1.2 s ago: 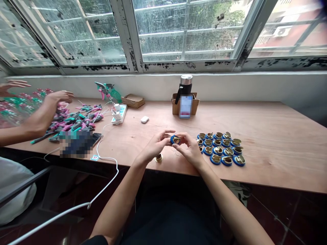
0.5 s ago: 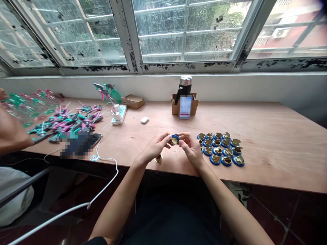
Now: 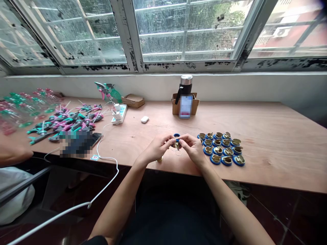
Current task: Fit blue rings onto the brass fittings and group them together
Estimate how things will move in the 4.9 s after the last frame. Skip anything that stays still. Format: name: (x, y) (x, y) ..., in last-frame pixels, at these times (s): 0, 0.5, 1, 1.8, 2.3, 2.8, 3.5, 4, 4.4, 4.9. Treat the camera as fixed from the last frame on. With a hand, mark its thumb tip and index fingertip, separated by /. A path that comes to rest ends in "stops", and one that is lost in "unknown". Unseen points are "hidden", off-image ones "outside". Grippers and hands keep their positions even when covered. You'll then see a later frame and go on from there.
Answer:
brass fitting with blue ring: (177, 144) (176, 145) (175, 144) (175, 144) (176, 142) (176, 139) (177, 139) (177, 139) (177, 139) (175, 137)
left hand: (177, 140)/(177, 146) (177, 140)/(175, 147) (175, 137)/(174, 146) (175, 136)/(174, 146) (176, 136)/(175, 145) (176, 140)/(177, 132) (179, 141)/(176, 137) (181, 143)/(177, 136) (181, 144)/(178, 137) (175, 137)/(171, 134)

